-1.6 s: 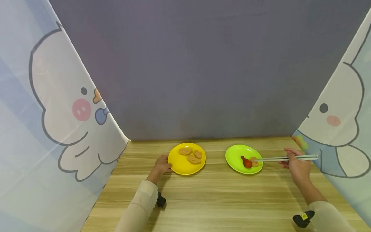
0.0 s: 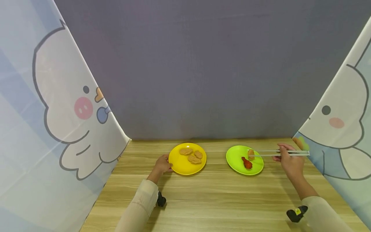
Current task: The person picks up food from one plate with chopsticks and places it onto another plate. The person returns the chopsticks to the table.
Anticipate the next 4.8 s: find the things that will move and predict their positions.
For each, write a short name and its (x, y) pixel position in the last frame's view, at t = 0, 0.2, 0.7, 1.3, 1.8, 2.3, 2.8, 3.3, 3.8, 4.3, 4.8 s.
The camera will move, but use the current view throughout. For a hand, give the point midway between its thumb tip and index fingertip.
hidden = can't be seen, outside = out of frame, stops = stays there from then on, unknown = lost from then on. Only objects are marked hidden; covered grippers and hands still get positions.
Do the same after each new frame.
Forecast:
pair of silver chopsticks: (281, 153) (282, 152) (274, 151) (261, 149) (250, 150) (236, 151) (224, 154) (218, 157) (212, 158) (208, 159) (208, 159)
round golden chicken nugget: (251, 155) (250, 153) (244, 151) (232, 149) (223, 150) (210, 153) (199, 159) (194, 162) (189, 165) (186, 166) (186, 166)
right hand: (283, 147) (285, 146) (279, 145) (265, 143) (253, 143) (238, 145) (226, 148) (219, 150) (212, 152) (207, 154) (208, 153)

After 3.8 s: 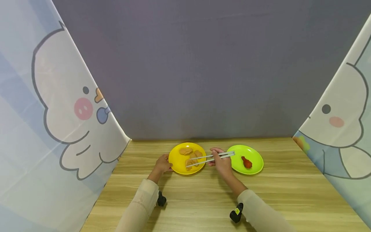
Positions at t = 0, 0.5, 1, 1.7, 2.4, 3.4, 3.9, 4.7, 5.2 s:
pair of silver chopsticks: (212, 158) (207, 159) (208, 158) (219, 156) (237, 153) (265, 159) (275, 161) stops
right hand: (212, 152) (207, 153) (208, 153) (221, 150) (242, 147) (269, 152) (279, 155) (281, 157) (282, 157)

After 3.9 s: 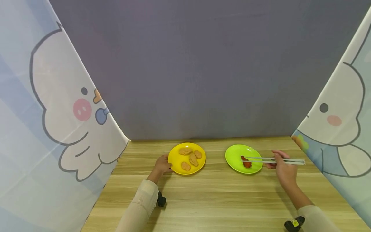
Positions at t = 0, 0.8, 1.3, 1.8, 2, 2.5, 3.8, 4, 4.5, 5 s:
pair of silver chopsticks: (274, 160) (276, 163) (275, 162) (276, 161) (274, 160) (265, 157) (234, 149) (229, 149) (216, 151) (207, 151)
red chicken drumstick: (246, 162) (246, 163) (246, 162) (245, 160) (243, 159) (234, 155) (207, 150) (203, 151) (193, 154) (185, 155)
right hand: (278, 154) (280, 156) (280, 156) (281, 155) (280, 153) (270, 150) (239, 143) (234, 143) (219, 144) (208, 144)

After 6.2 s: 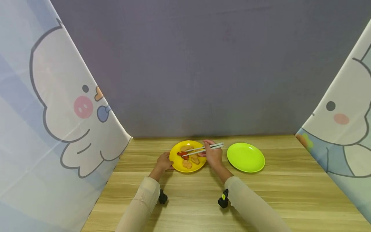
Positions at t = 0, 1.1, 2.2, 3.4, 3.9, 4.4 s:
pair of silver chopsticks: (203, 150) (222, 152) (225, 166) (221, 179) (219, 182) (220, 182)
right hand: (204, 143) (221, 149) (220, 168) (220, 184) (220, 187) (221, 187)

